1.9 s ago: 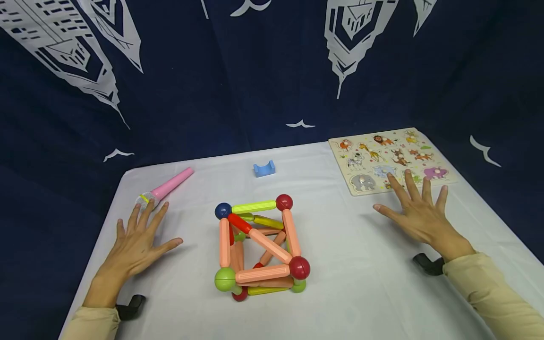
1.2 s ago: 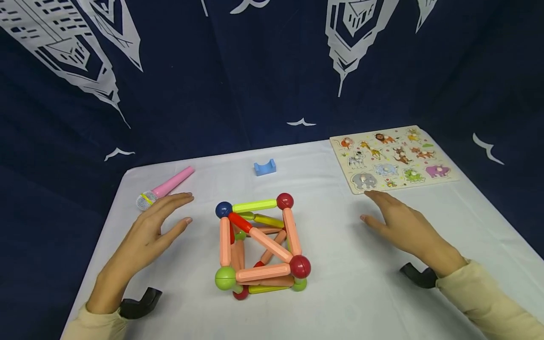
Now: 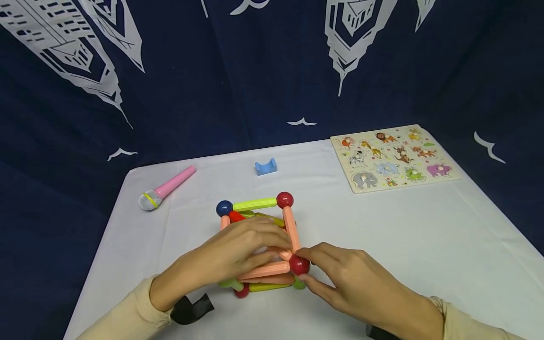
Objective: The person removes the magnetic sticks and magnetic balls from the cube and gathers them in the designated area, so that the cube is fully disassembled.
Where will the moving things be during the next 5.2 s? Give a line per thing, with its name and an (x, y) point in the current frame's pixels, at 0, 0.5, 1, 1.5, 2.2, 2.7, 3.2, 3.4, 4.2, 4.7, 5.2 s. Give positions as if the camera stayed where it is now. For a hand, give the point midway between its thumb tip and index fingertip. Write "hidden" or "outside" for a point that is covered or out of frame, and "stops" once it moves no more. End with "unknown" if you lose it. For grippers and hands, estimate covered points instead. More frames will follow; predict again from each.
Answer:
long peach magnetic stick: (291, 230) (291, 230) (293, 228) (297, 225) (307, 215) (310, 207) (322, 205) (326, 202) stops
left hand: (294, 256) (294, 258) (294, 257) (292, 257) (291, 258) (291, 258) (291, 258) (290, 258) (290, 257) (301, 272) (300, 267)
right hand: (303, 270) (306, 242) (298, 243) (303, 237) (303, 210) (303, 206) (314, 207) (318, 205) (317, 199) (310, 244) (299, 269)

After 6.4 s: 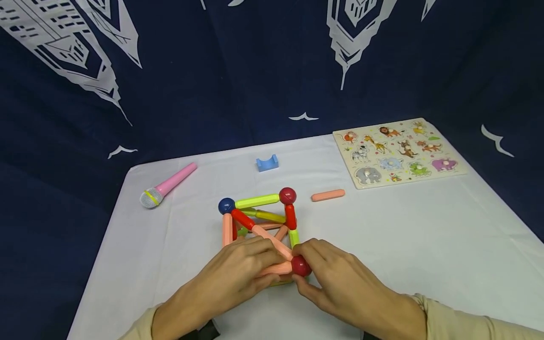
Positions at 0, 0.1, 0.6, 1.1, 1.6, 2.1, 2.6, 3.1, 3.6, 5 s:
red magnetic ball: (302, 265) (301, 266) (300, 266) (302, 267) (306, 256) (325, 222) (337, 200) (330, 181) stops
long peach magnetic stick: (268, 270) (267, 271) (267, 271) (268, 270) (268, 271) (268, 271) (267, 272) (264, 272) (264, 272) (263, 281)
left hand: (291, 273) (291, 274) (291, 274) (288, 275) (288, 276) (288, 279) (286, 279) (264, 277) (230, 264) (234, 205)
right hand: (299, 270) (298, 270) (294, 273) (299, 272) (298, 260) (323, 224) (338, 199) (333, 179) (334, 170) (256, 286)

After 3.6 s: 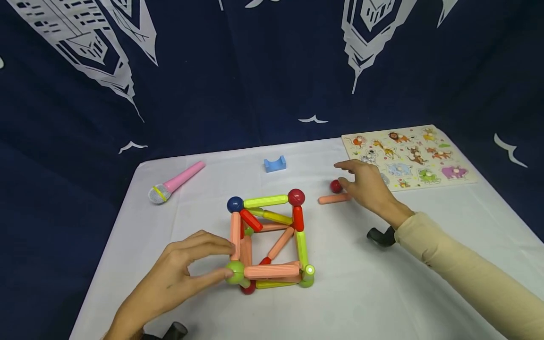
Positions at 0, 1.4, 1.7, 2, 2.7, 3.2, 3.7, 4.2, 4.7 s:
long peach magnetic stick: (272, 271) (272, 280) (279, 269) (315, 229) (338, 207) stops
left hand: (240, 262) (244, 203) stops
right hand: (343, 173) (264, 285) (279, 275) (320, 234) (337, 209) (335, 207) (323, 243) (312, 279) (311, 281)

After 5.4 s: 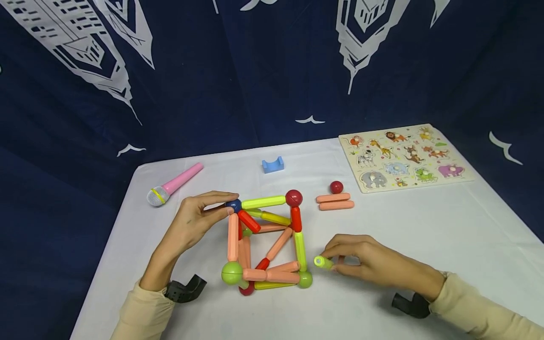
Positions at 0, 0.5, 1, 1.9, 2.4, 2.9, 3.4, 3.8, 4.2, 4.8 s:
long lime magnetic stick: (325, 263) (340, 221) (338, 211) stops
short red magnetic stick: (249, 221) (249, 221) (249, 221) (249, 221) (250, 220) (282, 234) (363, 204) (371, 199) (365, 197) (363, 198)
right hand: (331, 265) (352, 222) (351, 210) (268, 227) (255, 228) (293, 237) (375, 206) (382, 198) (375, 196) (312, 265)

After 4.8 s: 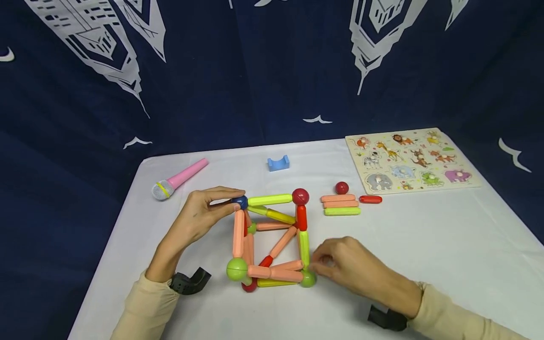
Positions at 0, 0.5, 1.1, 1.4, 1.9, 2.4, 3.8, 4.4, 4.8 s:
green magnetic ball: (237, 269) (256, 275) (306, 259) (309, 259) (309, 256) (309, 258) (312, 258) (314, 249) (333, 221)
long peach magnetic stick: (239, 233) (245, 241) (270, 262) (273, 263) stops
left hand: (247, 202) (239, 212) (239, 270) (244, 278) (297, 268) (303, 268) stops
right hand: (317, 264) (323, 258) (303, 216) (312, 212) (310, 259) (308, 262) (309, 259) (305, 250) (330, 220)

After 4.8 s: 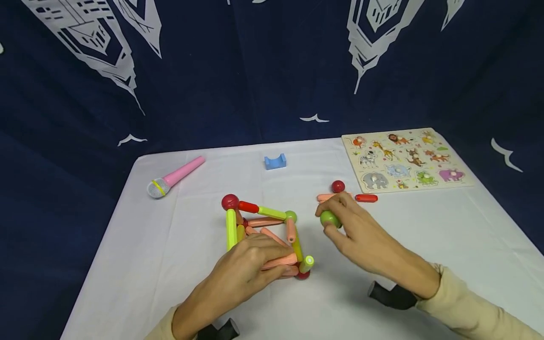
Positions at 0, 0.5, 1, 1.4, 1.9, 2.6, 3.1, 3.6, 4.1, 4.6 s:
green magnetic ball: (330, 219) (333, 183) (322, 189) stops
long peach magnetic stick: (273, 262) (273, 263) (272, 263) (273, 262) (272, 263) (270, 263) (272, 264) (337, 218) stops
left hand: (302, 266) (302, 267) (300, 266) (302, 266) (297, 265) (246, 277) stops
right hand: (327, 219) (334, 183) (324, 186) (306, 244) (299, 259) (282, 261) (281, 263) (345, 217) stops

